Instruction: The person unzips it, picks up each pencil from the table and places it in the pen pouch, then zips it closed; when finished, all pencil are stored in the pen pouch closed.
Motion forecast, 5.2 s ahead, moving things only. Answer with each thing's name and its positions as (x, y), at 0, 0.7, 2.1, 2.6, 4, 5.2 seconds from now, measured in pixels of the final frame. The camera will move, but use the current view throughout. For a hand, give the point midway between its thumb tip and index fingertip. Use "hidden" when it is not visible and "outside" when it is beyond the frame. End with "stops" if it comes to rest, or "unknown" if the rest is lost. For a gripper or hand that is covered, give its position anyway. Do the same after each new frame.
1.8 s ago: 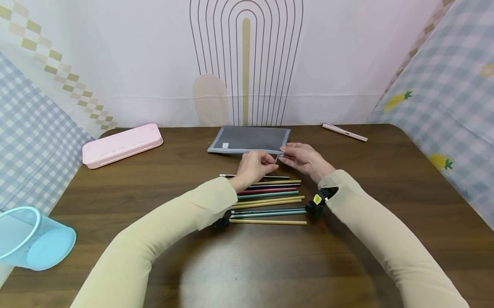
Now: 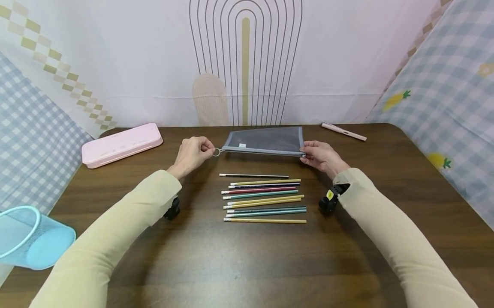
gray mesh pen pouch: (265, 141) (261, 145) (242, 147) (242, 154) (218, 166) (218, 166)
black pencil: (254, 175) (254, 175) (254, 175) (254, 175) (266, 178) (279, 163)
left hand: (214, 151) (230, 155) (239, 138) (243, 142) (224, 146) (225, 149)
right hand: (302, 147) (296, 147) (265, 154) (254, 156) (265, 170) (280, 168)

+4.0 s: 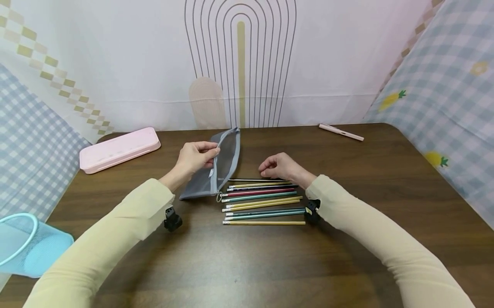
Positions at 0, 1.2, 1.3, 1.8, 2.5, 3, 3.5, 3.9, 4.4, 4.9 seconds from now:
black pencil: (261, 180) (273, 164) (268, 161) (241, 164) (232, 160) hidden hidden hidden hidden hidden
yellow pencil: (264, 185) (264, 185) (264, 185) (264, 185) (264, 185) (264, 185) (268, 191) (277, 190) (283, 175) (249, 170)
left hand: (221, 148) (222, 151) (223, 152) (226, 152) stops
right hand: (263, 172) (277, 170) (269, 164) (242, 167) (232, 167) (258, 175) (269, 189) (278, 189) (284, 173) (250, 167)

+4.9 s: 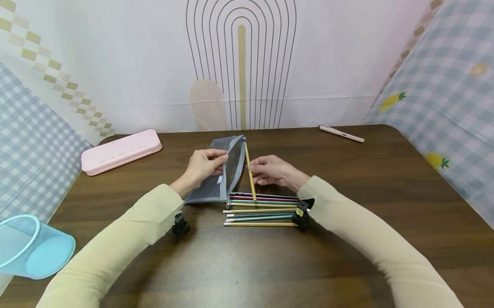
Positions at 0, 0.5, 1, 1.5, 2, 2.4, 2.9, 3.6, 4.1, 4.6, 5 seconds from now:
yellow pencil: (250, 171) (235, 169) hidden hidden hidden hidden hidden hidden hidden hidden hidden
dark blue pencil: (266, 196) (266, 196) (266, 196) (265, 195) (276, 189) (269, 169) (238, 171) hidden hidden hidden hidden
red pencil: (263, 199) (263, 199) (263, 199) (263, 199) (263, 199) (263, 199) (263, 199) (263, 199) (263, 199) (274, 187) (263, 175)
right hand: (251, 168) (237, 164) (245, 173) (265, 194) (277, 188) (266, 164) (239, 165) (246, 176) (263, 198) (277, 187) (262, 172)

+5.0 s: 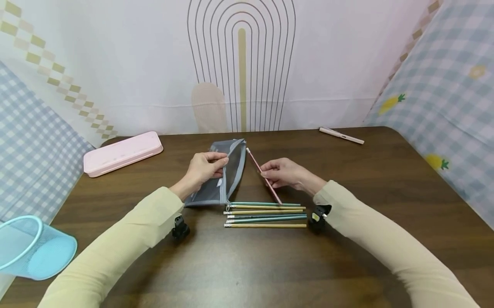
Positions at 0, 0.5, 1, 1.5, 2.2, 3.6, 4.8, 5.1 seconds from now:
red pencil: (264, 176) (236, 172) hidden hidden hidden hidden hidden hidden
teal pencil: (264, 204) (264, 204) (264, 204) (265, 204) (269, 200) (232, 174) hidden hidden
right hand: (262, 173) (238, 166) (243, 173) (263, 201) (274, 199) (234, 167) (268, 207) (270, 205)

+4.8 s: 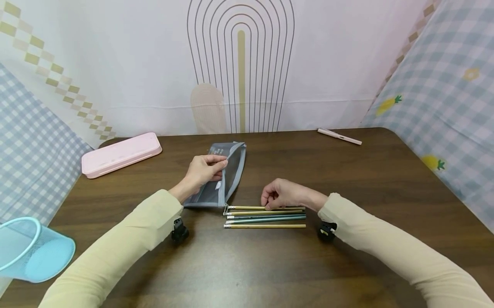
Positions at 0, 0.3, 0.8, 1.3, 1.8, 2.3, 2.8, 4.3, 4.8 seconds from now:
yellow pencil: (266, 207) (267, 207) (274, 180) (244, 174) (233, 170) hidden hidden hidden hidden
golden yellow pencil: (263, 212) (263, 212) (263, 212) (263, 212) (263, 212) (263, 212) (263, 213) (261, 177) (234, 173)
right hand: (267, 208) (269, 206) (271, 180) (244, 170) (235, 168) (253, 190) (268, 213) (261, 175) (236, 171)

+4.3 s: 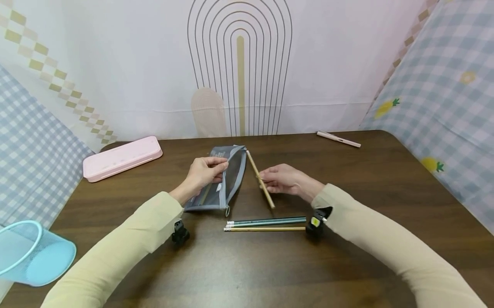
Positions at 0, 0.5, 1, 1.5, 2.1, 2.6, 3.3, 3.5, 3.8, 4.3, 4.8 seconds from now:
golden yellow pencil: (260, 179) (234, 176) hidden hidden hidden hidden hidden hidden hidden hidden hidden
dark gray pencil: (266, 220) (266, 220) (266, 220) (266, 220) (268, 219) (279, 191) (238, 177) (235, 177) hidden hidden hidden
right hand: (261, 177) (236, 174) (240, 176) (266, 210) (271, 219) (279, 192) (240, 172) (237, 173) (240, 177) (263, 211) (269, 222)

